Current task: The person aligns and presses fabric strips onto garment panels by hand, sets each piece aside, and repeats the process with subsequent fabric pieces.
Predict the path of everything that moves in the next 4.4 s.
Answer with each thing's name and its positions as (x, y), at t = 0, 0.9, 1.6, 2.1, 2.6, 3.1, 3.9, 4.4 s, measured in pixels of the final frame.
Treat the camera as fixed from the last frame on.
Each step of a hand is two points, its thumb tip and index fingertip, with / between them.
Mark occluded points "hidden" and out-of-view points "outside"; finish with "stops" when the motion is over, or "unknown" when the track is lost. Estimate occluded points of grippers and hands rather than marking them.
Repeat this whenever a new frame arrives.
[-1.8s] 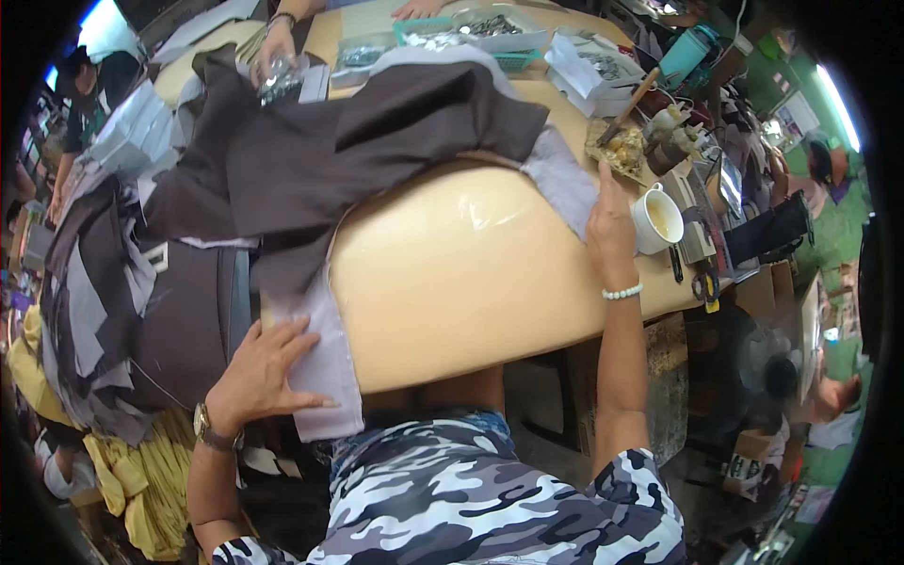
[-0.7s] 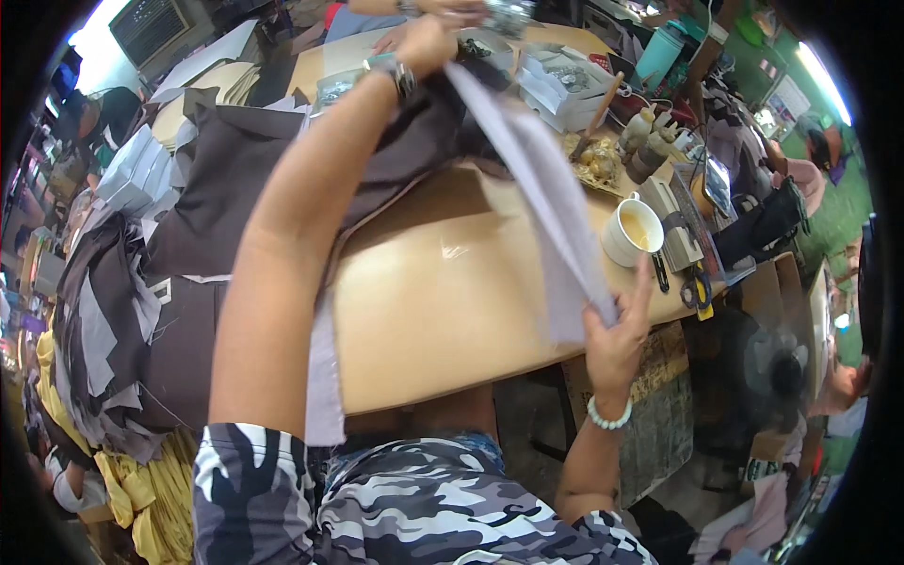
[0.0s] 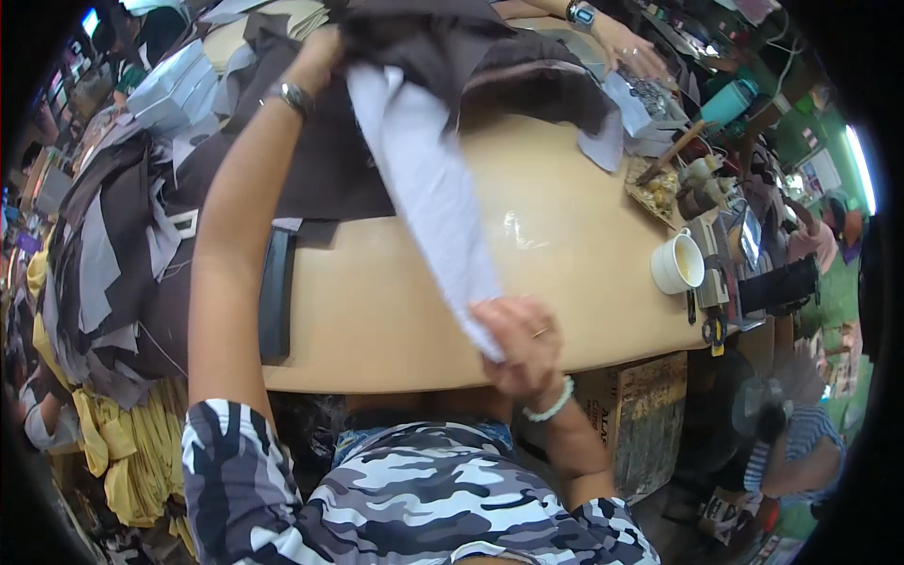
dark brown zippered fabric panel with lavender lining: (445, 64) (419, 125) (433, 110) stops
left hand: (354, 23)/(360, 27) (385, 202)/(394, 174) (380, 263)/(391, 190) (380, 275)/(388, 193) (391, 270)/(397, 190) stops
right hand: (483, 337)/(478, 308) (420, 359)/(403, 321) (657, 283)/(676, 260) (682, 267)/(695, 268) (553, 239)/(521, 222) (433, 210)/(405, 202) (431, 213)/(409, 213) (427, 228)/(406, 227)

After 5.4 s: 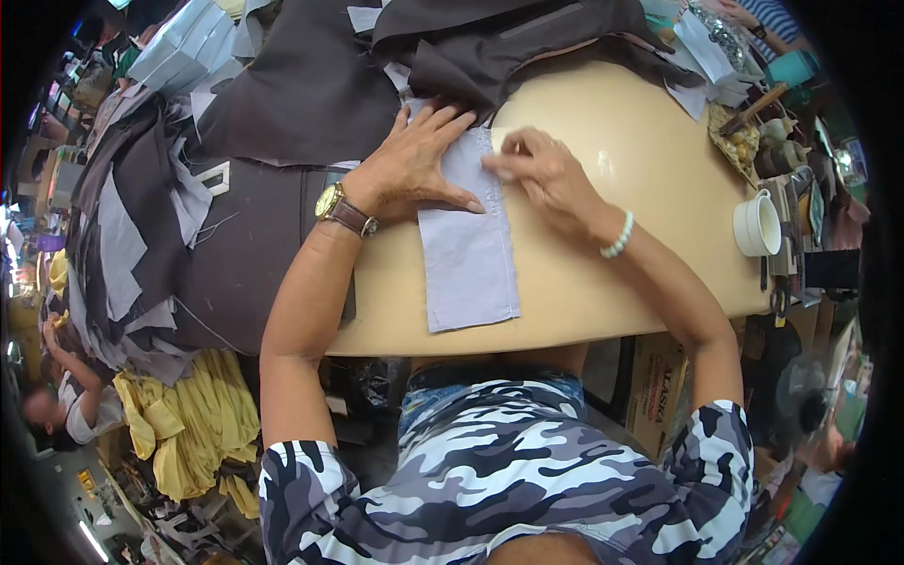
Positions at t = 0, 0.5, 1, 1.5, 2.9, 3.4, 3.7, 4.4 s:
dark brown zippered fabric panel with lavender lining: (508, 35) (508, 35) (508, 35) (508, 35) (508, 35) (508, 35) (508, 35) (508, 14)
right hand: (508, 176)/(487, 170) (508, 175)/(485, 171) (546, 298)/(514, 286) (747, 233)/(764, 224) (532, 274)/(504, 271) (536, 294)/(506, 281) (535, 295)/(509, 268) (678, 82)/(689, 47)

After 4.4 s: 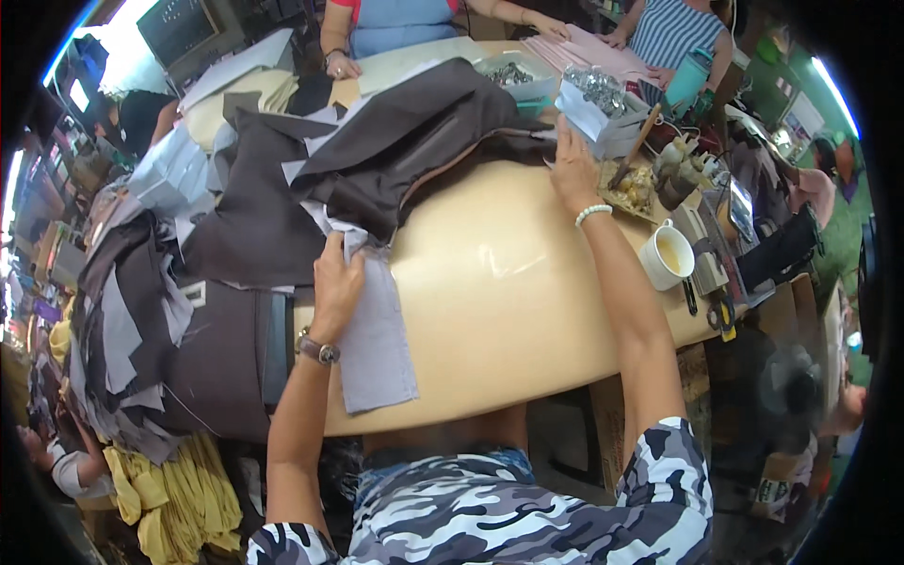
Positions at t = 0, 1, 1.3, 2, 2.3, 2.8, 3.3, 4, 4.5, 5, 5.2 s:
dark brown zippered fabric panel with lavender lining: (403, 141) (375, 176) (387, 178) (392, 182) (397, 185) (396, 179) (391, 181) (378, 186) (374, 188) stops
left hand: (361, 255)/(352, 241) (509, 172)/(507, 159) (501, 194)/(498, 174) (464, 198)/(498, 180) (503, 224)/(522, 186) (506, 183)/(507, 167) (497, 204)/(478, 191) (493, 213)/(478, 199) stops
right hand: (562, 153)/(563, 116) (583, 138)/(551, 82) (628, 124)/(610, 73) (520, 371)/(502, 343) (526, 378)/(521, 333) (531, 383)/(542, 334) (652, 269)/(675, 257) (588, 258)/(561, 248) (527, 243)/(500, 237) (527, 254)/(504, 251) (535, 296)/(513, 291)

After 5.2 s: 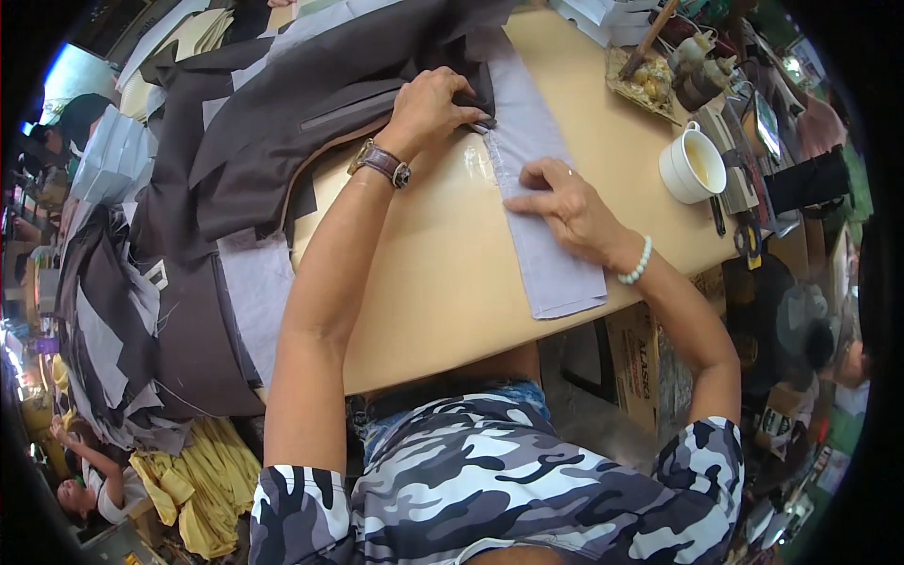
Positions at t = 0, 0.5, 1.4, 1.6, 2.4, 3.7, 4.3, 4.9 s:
dark brown zippered fabric panel with lavender lining: (325, 99) (327, 96) (321, 106) (317, 106) (335, 104) (188, 69) (123, 74) (94, 148)
dark brown zippered fabric panel with lavender lining: (167, 191) (167, 191) (167, 191) (167, 191) (167, 191) (167, 191) (167, 191) (187, 170)
left hand: (481, 118)/(467, 101) (483, 116)/(467, 97) (480, 113)/(466, 92) (479, 113)/(464, 91) (479, 108)/(468, 80) unknown
right hand: (543, 209)/(516, 205) (538, 192)/(509, 184) (547, 238)/(520, 216) (564, 314)/(536, 298) (530, 320)/(542, 270) (451, 323)/(451, 271) (458, 331)/(483, 275) (453, 327)/(476, 273)

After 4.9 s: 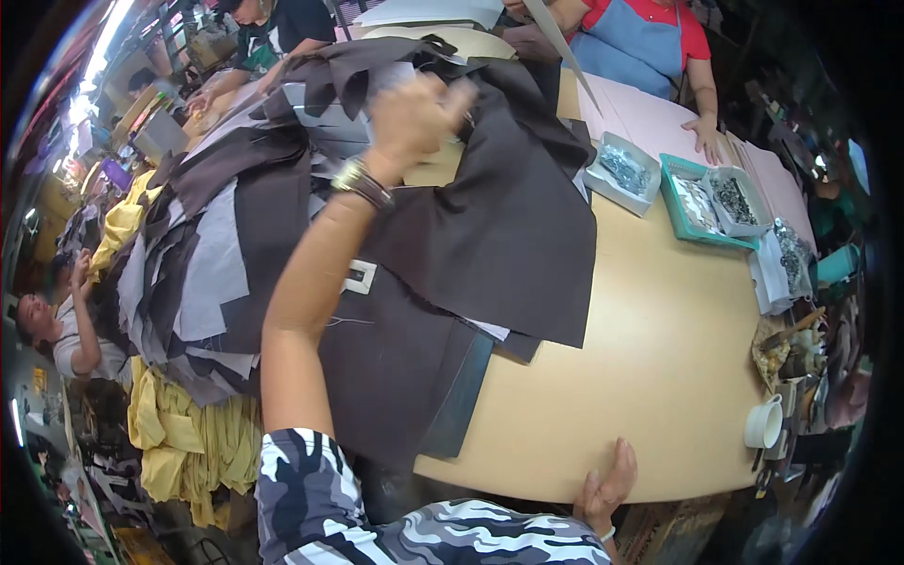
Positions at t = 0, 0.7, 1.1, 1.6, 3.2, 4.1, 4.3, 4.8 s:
dark brown zippered fabric panel with lavender lining: (501, 233) (388, 22) (381, 47) (363, 80) stops
dark brown zippered fabric panel with lavender lining: hidden hidden hidden hidden (562, 315) (567, 347) (650, 408) (609, 373)
left hand: (469, 96)/(435, 103) outside (306, 0)/outside (204, 120)/(203, 114) (546, 111)/(563, 17) (462, 225)/(449, 210) (113, 95)/(166, 24) (561, 294)/(559, 237)
right hand: (589, 473)/(623, 443) (591, 475)/(624, 446) (588, 477)/(618, 450) (607, 471)/(635, 445) (662, 468)/(693, 445) (740, 283)/(781, 249) unknown

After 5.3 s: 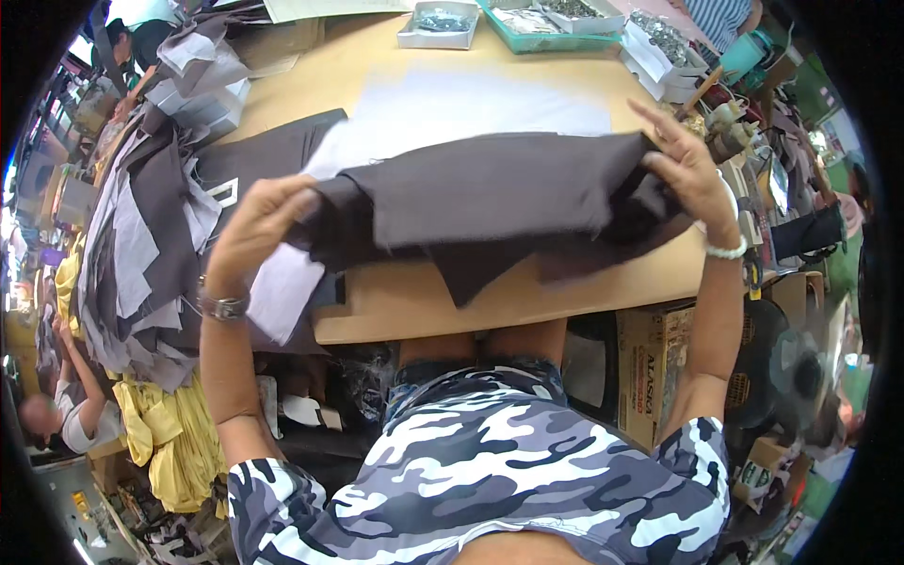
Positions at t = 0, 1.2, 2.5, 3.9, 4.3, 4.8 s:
dark brown zippered fabric panel with lavender lining: (473, 191) (492, 212) (496, 219) (413, 111) (433, 110) (441, 120)
left hand: (315, 198)/(319, 204) (376, 322)/(358, 312) (373, 224)/(371, 212) (502, 136)/(503, 105) (433, 87)/(430, 71) (535, 173)/(551, 172)
right hand: (638, 164)/(628, 103) (658, 228)/(641, 181) (623, 195)/(609, 140) (568, 101)/(591, 72) (644, 172)/(669, 142) (631, 267)/(678, 206)

